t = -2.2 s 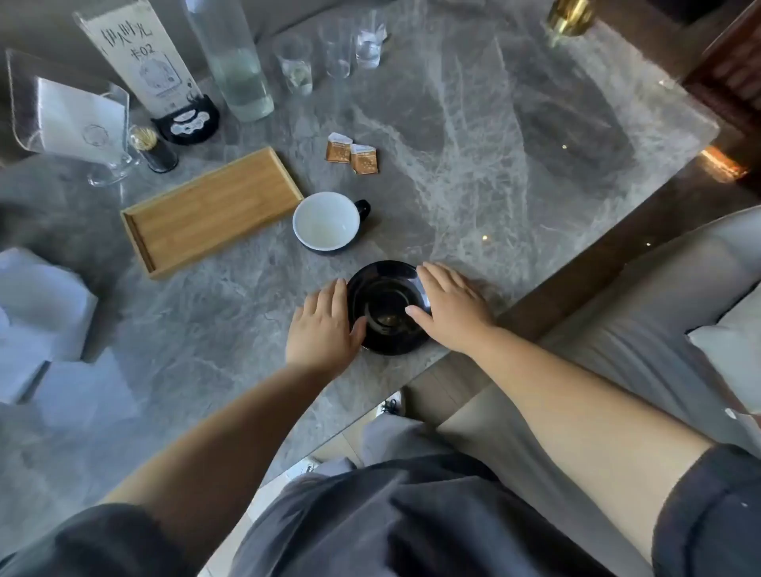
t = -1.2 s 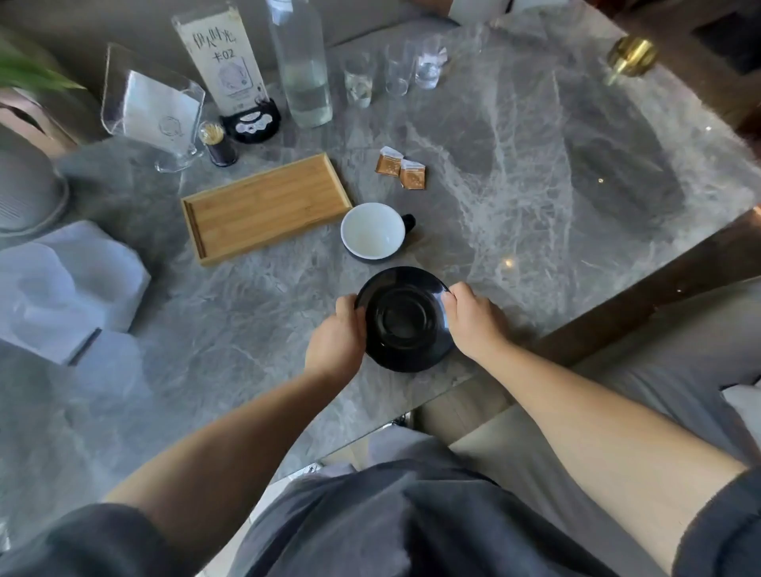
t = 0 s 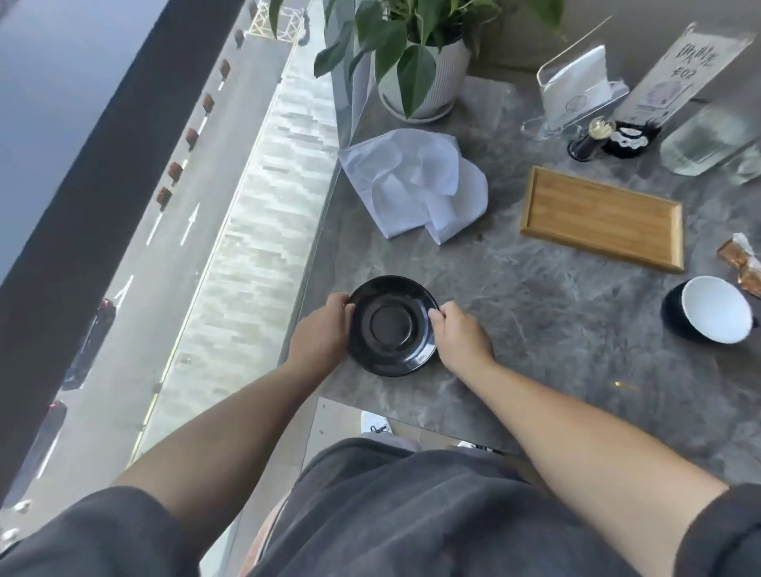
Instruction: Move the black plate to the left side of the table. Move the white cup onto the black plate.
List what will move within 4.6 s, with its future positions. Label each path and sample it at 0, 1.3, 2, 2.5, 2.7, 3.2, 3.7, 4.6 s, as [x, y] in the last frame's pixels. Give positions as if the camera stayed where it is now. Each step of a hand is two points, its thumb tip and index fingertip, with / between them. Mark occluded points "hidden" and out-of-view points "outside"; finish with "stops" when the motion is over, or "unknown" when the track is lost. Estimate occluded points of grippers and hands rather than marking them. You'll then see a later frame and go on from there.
white cup with black outside: [711, 310] [711, 310] [711, 310] [711, 310] [711, 310] [711, 311] [713, 301] [458, 312]
left hand: [350, 302]/[346, 305] [371, 302]/[356, 287] [534, 312]/[527, 261] [663, 331]/[654, 280] [692, 337]/[678, 282] [691, 336]/[688, 269] [690, 328]/[683, 258] [443, 347]/[444, 278]
right hand: [434, 309]/[441, 321] [442, 304]/[453, 293] [589, 327]/[617, 291] [700, 346]/[729, 314] [721, 345]/[753, 308] [703, 345]/[737, 293] [705, 339]/[742, 279] [456, 355]/[486, 279]

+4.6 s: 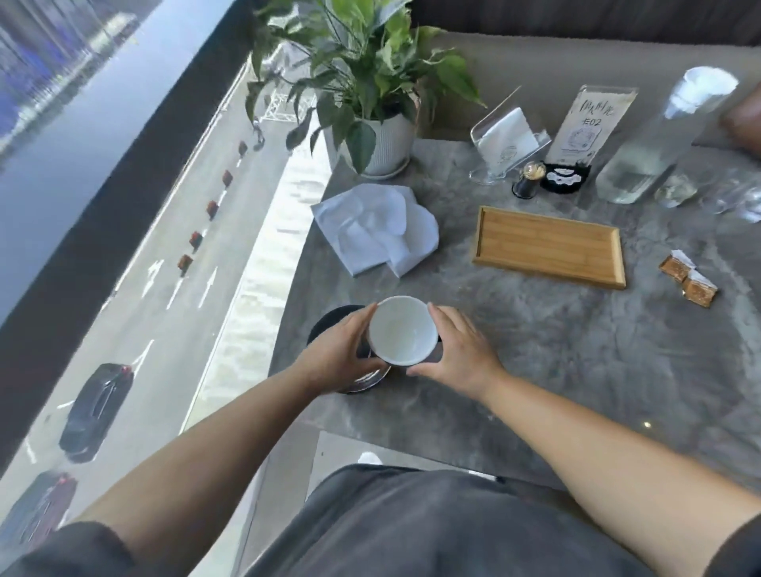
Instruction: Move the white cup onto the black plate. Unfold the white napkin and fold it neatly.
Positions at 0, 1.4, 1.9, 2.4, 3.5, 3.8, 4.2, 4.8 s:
white cup with black outside: [403, 331] [347, 340] stops
white cloth napkin: [377, 227] [377, 227] [377, 227] [377, 227] [377, 227] [377, 227] [392, 220] [505, 177]
left hand: [390, 362]/[386, 301] [327, 369]/[325, 309] [334, 337]/[326, 293] [422, 316]/[410, 284] [455, 286]/[449, 269] [417, 239]/[394, 211] [426, 191]/[424, 189] [602, 44]/[620, 56]
right hand: [405, 370]/[430, 302] [348, 376]/[375, 315] [364, 354]/[386, 306] [459, 317]/[471, 284] [504, 320]/[511, 293] [505, 319]/[510, 293] [506, 318]/[510, 293] [585, 101]/[578, 78]

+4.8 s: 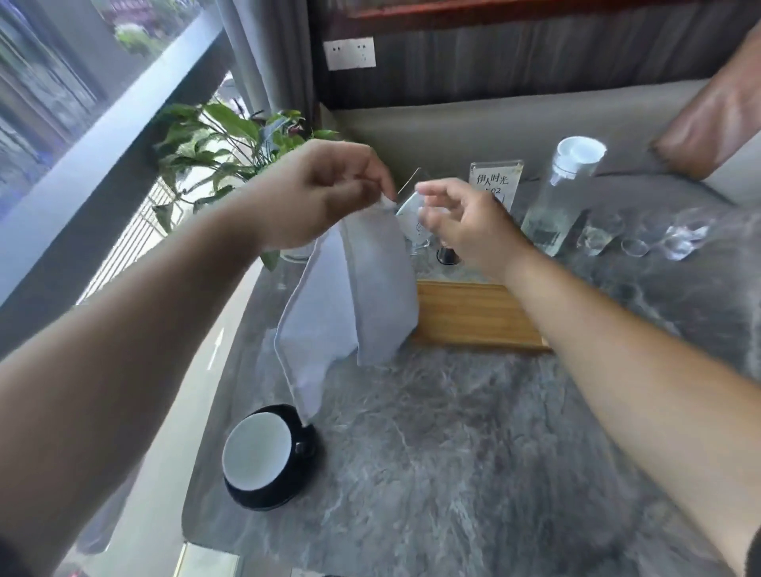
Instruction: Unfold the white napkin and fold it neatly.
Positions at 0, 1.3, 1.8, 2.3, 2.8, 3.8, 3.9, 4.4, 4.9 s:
white cloth napkin: [347, 297] [438, 241] [453, 213] [523, 282] [523, 175] [473, 254] [472, 258] [503, 186] [461, 368]
left hand: [376, 193]/[396, 200] [310, 105]/[297, 101] [265, 79]/[262, 83] [337, 85]/[342, 90] [442, 223]/[429, 228] [304, 180]/[302, 183] [307, 173]/[305, 176] [305, 123]/[306, 127] [340, 428]/[337, 429]
right hand: [418, 214]/[411, 192] [552, 176]/[591, 173] [590, 158]/[619, 152] outside outside [689, 105]/[720, 129] [690, 112]/[700, 127] outside [626, 448]/[639, 464]

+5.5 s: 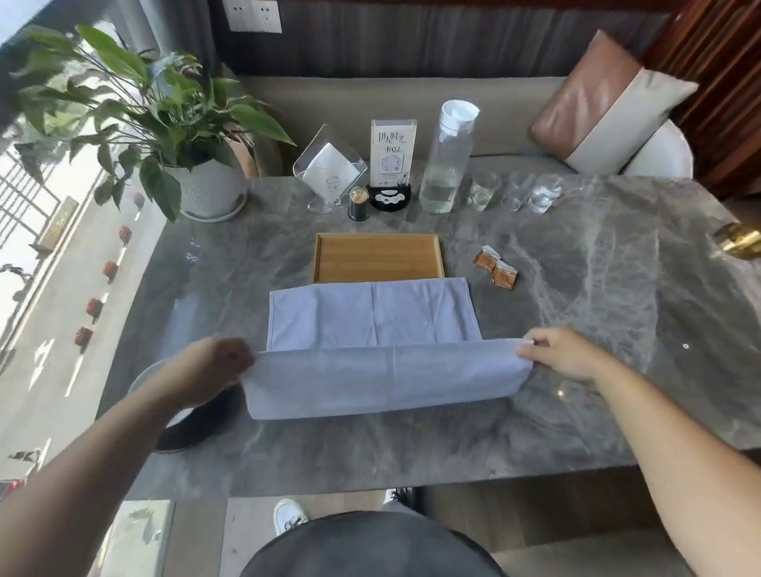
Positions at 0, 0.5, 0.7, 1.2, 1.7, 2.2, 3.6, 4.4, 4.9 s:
white cloth napkin: [380, 351] [377, 329] [377, 330] [375, 334] [377, 334] [378, 333] [393, 336] [335, 333] [334, 335]
left hand: [242, 356]/[243, 370] [258, 288]/[260, 296] [262, 289]/[264, 299] [325, 348]/[304, 327] [327, 350]/[304, 320] [329, 347]/[306, 319] [328, 365]/[316, 323] [318, 373]/[299, 341] [300, 406]/[281, 371]
right hand: [516, 351]/[529, 361] [475, 281]/[492, 286] [469, 279]/[478, 288] [426, 338]/[445, 308] [457, 321]/[485, 309] [462, 312]/[465, 322] [487, 330]/[501, 328] [345, 287]/[352, 296] [294, 330]/[303, 336]

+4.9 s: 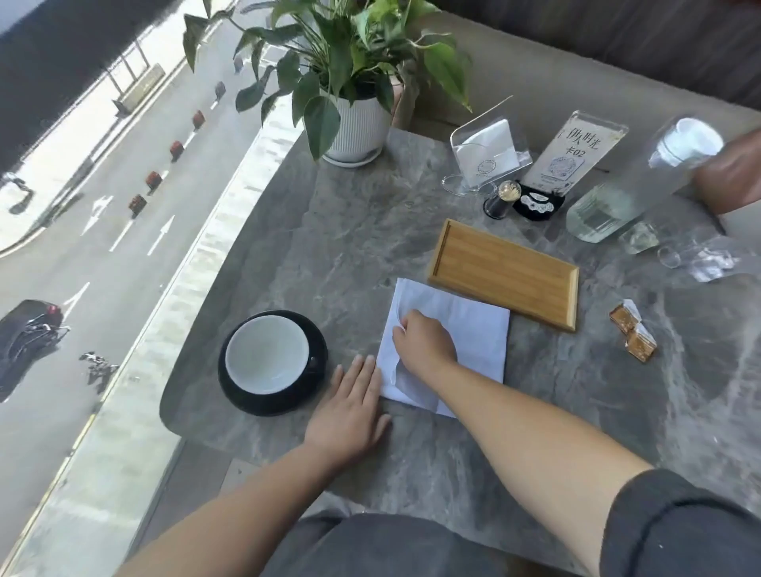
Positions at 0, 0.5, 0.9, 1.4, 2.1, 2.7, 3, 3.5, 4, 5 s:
white cloth napkin: [445, 347] [441, 352] [449, 352] [454, 356] [473, 380] [535, 392] [568, 387] [597, 308] [497, 402] [493, 391]
left hand: [388, 412]/[375, 363] [393, 425]/[395, 380] [405, 397]/[393, 353] [460, 440]/[459, 394] [425, 455]/[431, 423] [494, 454]/[494, 403] [497, 346]/[486, 346] [523, 283]/[511, 283] [430, 448]/[427, 443] [442, 348]/[435, 345]
right hand: [402, 324]/[410, 335] [456, 320]/[455, 325] [500, 358]/[495, 333] [522, 350]/[528, 339] [538, 402]/[529, 396] [596, 378]/[599, 390] [650, 367]/[660, 378] [674, 331]/[670, 328] [553, 471]/[549, 470] [545, 376]/[547, 373]

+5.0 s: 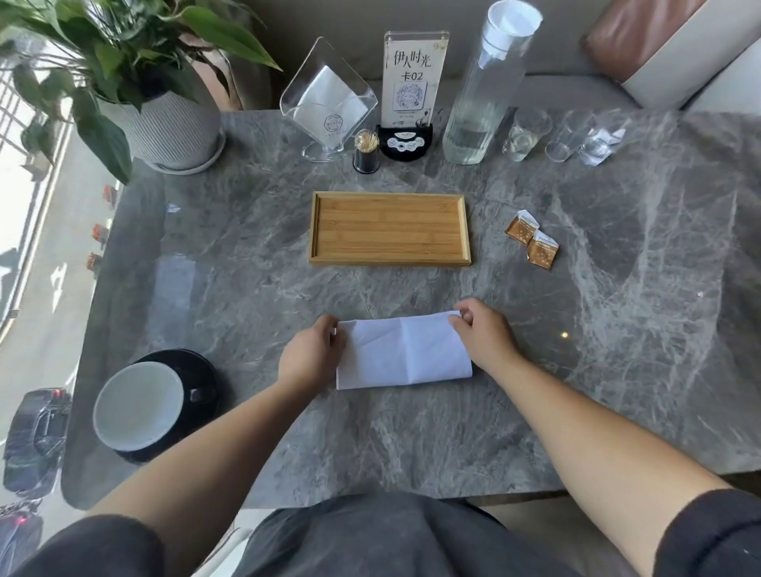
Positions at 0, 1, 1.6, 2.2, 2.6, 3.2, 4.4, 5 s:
white cloth napkin: [403, 351] [405, 350] [410, 347] [414, 354] [418, 375] [416, 388] [415, 393] [421, 392]
left hand: [338, 329]/[334, 326] [375, 372]/[364, 330] [376, 372]/[366, 344] [375, 372]/[383, 343] [372, 385]/[382, 357] [369, 391]/[381, 365] [398, 412]/[404, 361] [397, 415]/[403, 361]
right hand: [450, 318]/[453, 315] [432, 348]/[455, 309] [446, 321]/[454, 322] [407, 301]/[412, 294] [425, 341]/[427, 336] [429, 439]/[430, 419] [423, 401]/[430, 351] [431, 375]/[437, 361]

